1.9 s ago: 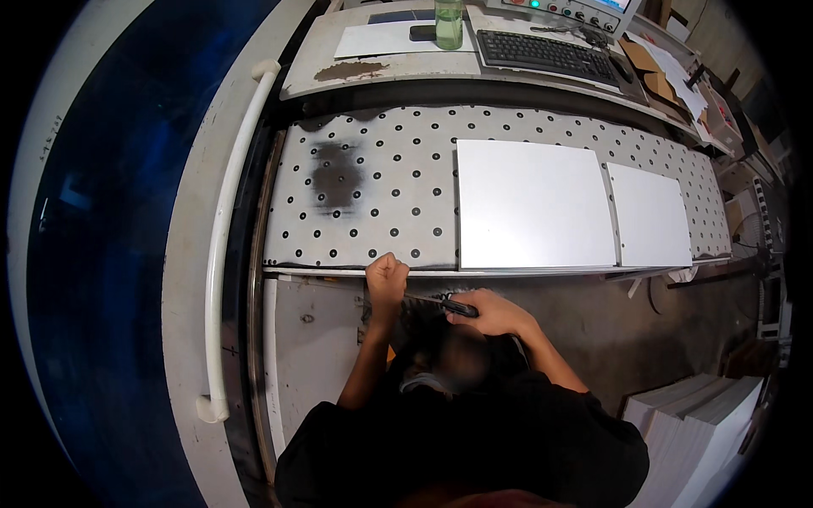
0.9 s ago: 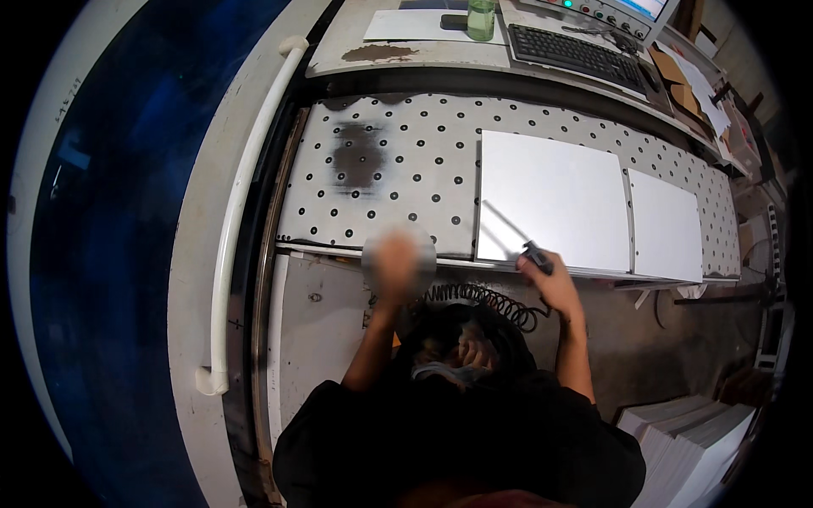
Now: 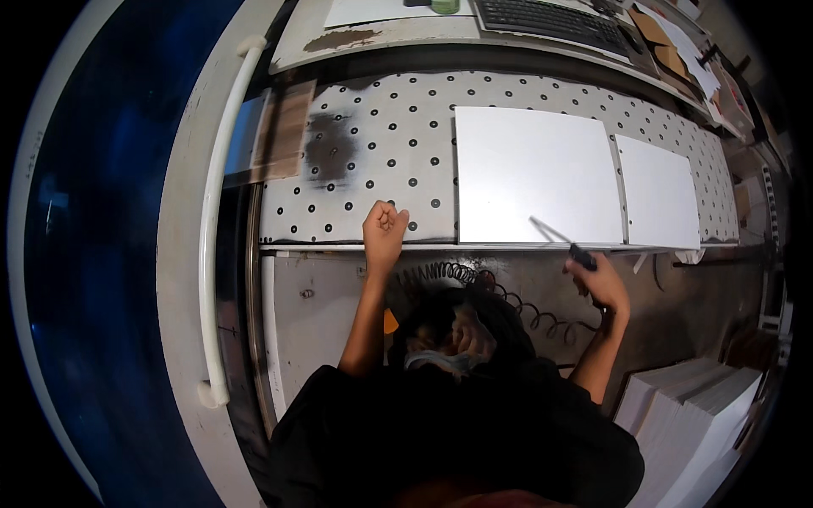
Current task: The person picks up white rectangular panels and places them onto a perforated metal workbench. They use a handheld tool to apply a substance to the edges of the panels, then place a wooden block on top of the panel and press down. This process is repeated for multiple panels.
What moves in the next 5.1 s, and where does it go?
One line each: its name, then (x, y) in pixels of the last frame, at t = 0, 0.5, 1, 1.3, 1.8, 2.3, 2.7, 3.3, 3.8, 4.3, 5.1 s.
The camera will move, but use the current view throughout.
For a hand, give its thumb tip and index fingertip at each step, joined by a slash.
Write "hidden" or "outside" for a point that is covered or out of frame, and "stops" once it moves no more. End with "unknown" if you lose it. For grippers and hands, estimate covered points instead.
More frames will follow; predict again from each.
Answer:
black air blow gun: (578, 254) (540, 238) (480, 264) (494, 222) (396, 232) (279, 216) (326, 181) (273, 253) (199, 338) stops
white rectangular panel: (244, 135) (295, 118) (308, 125) (331, 160) (343, 170) (343, 170) (343, 170) (343, 170) (343, 170) (342, 168) (427, 196)
left hand: (405, 210)/(396, 218) (341, 151)/(324, 132) (350, 153)/(337, 139) (386, 207)/(371, 189) (414, 260)/(391, 230) (290, 216)/(295, 227) (336, 184)/(340, 200) (294, 255)/(280, 252) (210, 317)/(183, 344) (292, 209)/(270, 200) (327, 211)/(324, 220)
right hand: (566, 265)/(570, 274) (524, 244)/(526, 259) (471, 271)/(482, 280) (477, 225)/(484, 235) (381, 268)/(389, 216) (508, 177)/(509, 165) (516, 174)/(511, 170) (512, 157)/(512, 158) (510, 158)/(512, 159) (391, 244)/(407, 204) (490, 261)/(497, 230)

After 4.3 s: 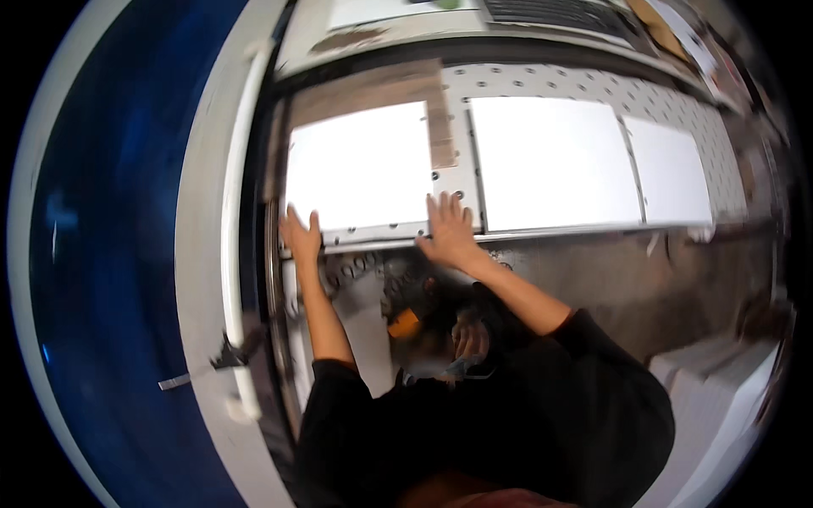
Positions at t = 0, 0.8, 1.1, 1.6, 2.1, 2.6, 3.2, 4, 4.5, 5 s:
white rectangular panel: (361, 168) (449, 190) (545, 175) (654, 190) (666, 184) (666, 177) (668, 176) (667, 171) (674, 171) (674, 171)
brown wooden board: (366, 91) (366, 91) (366, 91) (366, 91) (366, 91) (366, 91) (366, 91) (366, 91) (352, 124) (326, 131)
left hand: (313, 211)/(289, 204) (350, 211)/(347, 220) (469, 202)/(448, 178) (586, 238)/(593, 208) (547, 230)/(542, 207) (532, 227)/(527, 205) (523, 228)/(517, 209) (435, 196)/(422, 178) (383, 151)/(348, 138) (342, 160)/(313, 146)
right hand: (419, 240)/(431, 199) (522, 248)/(525, 218) (624, 241)/(623, 231) (655, 243)/(651, 243) (659, 228)/(666, 238) (651, 220)/(663, 234) (652, 218)/(659, 223) (655, 218)/(660, 221) (642, 196)/(650, 189) (619, 193)/(630, 184)

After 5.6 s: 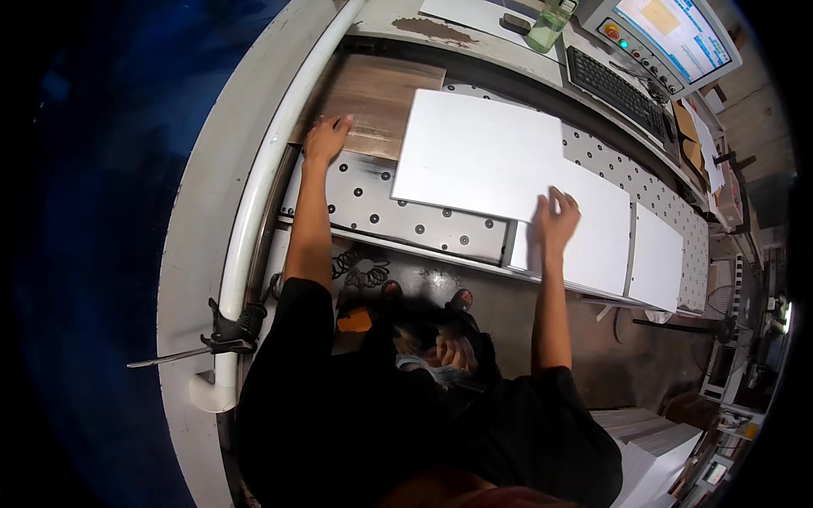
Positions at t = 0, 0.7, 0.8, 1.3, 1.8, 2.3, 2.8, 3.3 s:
white rectangular panel: (483, 152) (350, 99) (349, 97) (321, 89) (310, 92) (323, 91) (313, 90) (315, 92)
brown wooden board: (362, 107) (413, 104) stops
left hand: (352, 119)/(336, 116) (377, 146)/(328, 145) (376, 143)/(328, 141) (343, 132)/(300, 132) (328, 130)/(290, 129) (333, 133)/(293, 130) (325, 134)/(288, 136) (327, 136)/(289, 134)
right hand: (541, 199)/(551, 189) (433, 214)/(437, 194) (434, 214)/(438, 195) (431, 215)/(435, 196) (416, 199)/(427, 170) (413, 170)/(418, 142) (346, 146)/(350, 118) (343, 150)/(344, 121)

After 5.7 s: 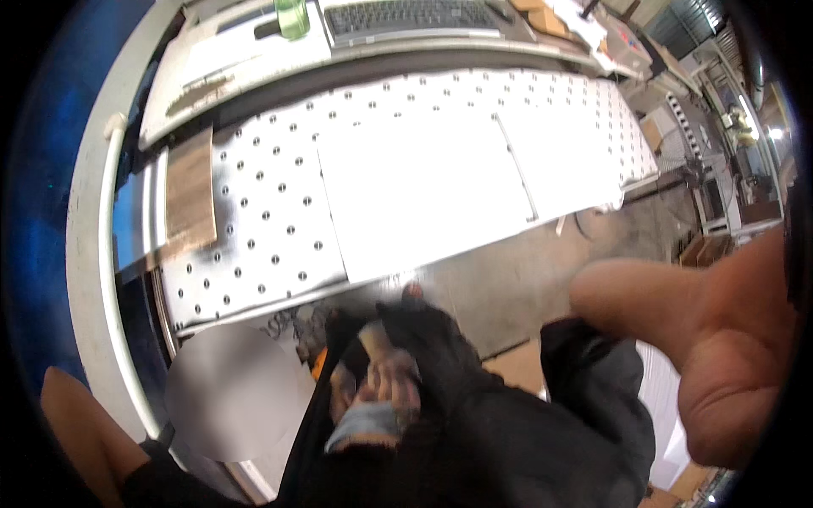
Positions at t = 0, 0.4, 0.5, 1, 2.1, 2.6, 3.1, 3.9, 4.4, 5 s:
black air blow gun: (150, 443) (150, 443) (150, 443) (150, 443) (150, 443) (150, 443) (157, 443) (311, 366) (263, 395) (245, 336)
right hand: (701, 372)/(750, 368) (661, 235)/(673, 217) (491, 238)/(485, 231) (480, 372)/(473, 372) (493, 387)/(497, 386) (446, 310)/(445, 298) (371, 285)/(367, 281) (364, 181)/(362, 185) (364, 181)/(363, 186) (318, 314)/(289, 270)

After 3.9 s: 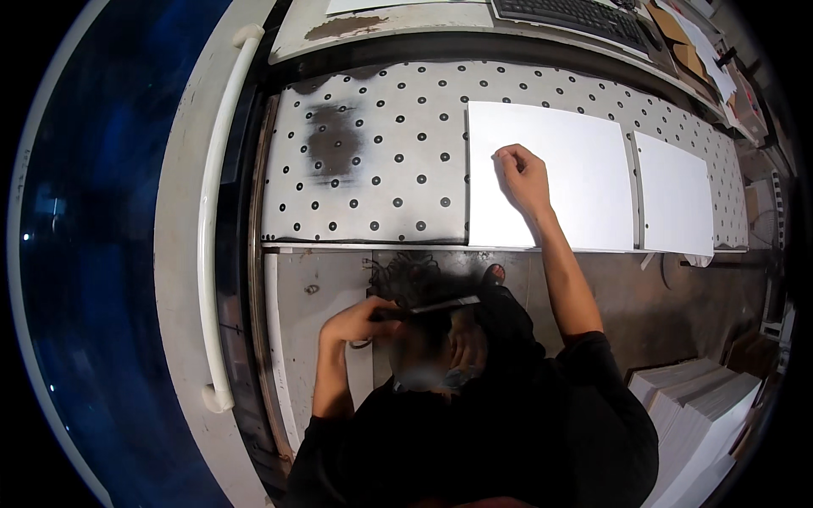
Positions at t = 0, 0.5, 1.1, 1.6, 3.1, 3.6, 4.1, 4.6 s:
black air blow gun: (396, 312) (333, 325) (352, 269) (517, 187) (418, 194) (276, 237) (310, 166) (394, 275)
left hand: (394, 326)/(396, 321) (354, 330)/(342, 344) (370, 273)/(387, 262) (368, 149)/(344, 134) (420, 203)/(418, 185) (279, 225)/(292, 231) (322, 161)/(331, 172) (406, 285)/(409, 277)
right hand: (503, 155)/(498, 158) (503, 156)/(499, 159) (430, 267)/(419, 218) (526, 204)/(499, 205) (421, 219)/(433, 182) (480, 167)/(477, 157) (495, 157)/(487, 157) (495, 158)/(489, 158)

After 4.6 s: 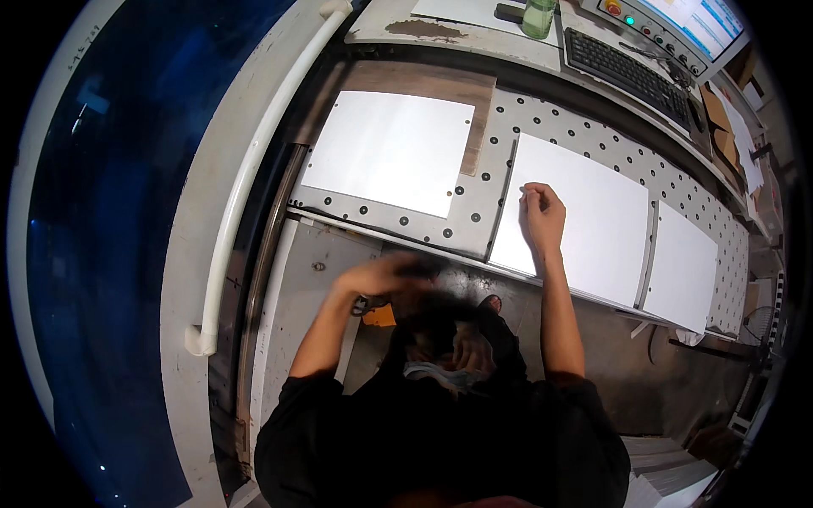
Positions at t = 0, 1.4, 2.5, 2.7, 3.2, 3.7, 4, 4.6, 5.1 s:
black air blow gun: (413, 271) (213, 286) stops
white rectangular panel: (391, 150) (398, 143) (633, 250) (655, 251) (681, 264) stops
left hand: (422, 283)/(425, 277) (338, 178)/(319, 162) (464, 239)/(463, 212) (463, 238)/(463, 213) (463, 237)/(464, 213) stops
right hand: (531, 191)/(525, 189) (431, 198)/(455, 181) (561, 246)/(591, 227) (605, 252)/(629, 234) (645, 268)/(663, 258) (649, 270)/(666, 262) unknown

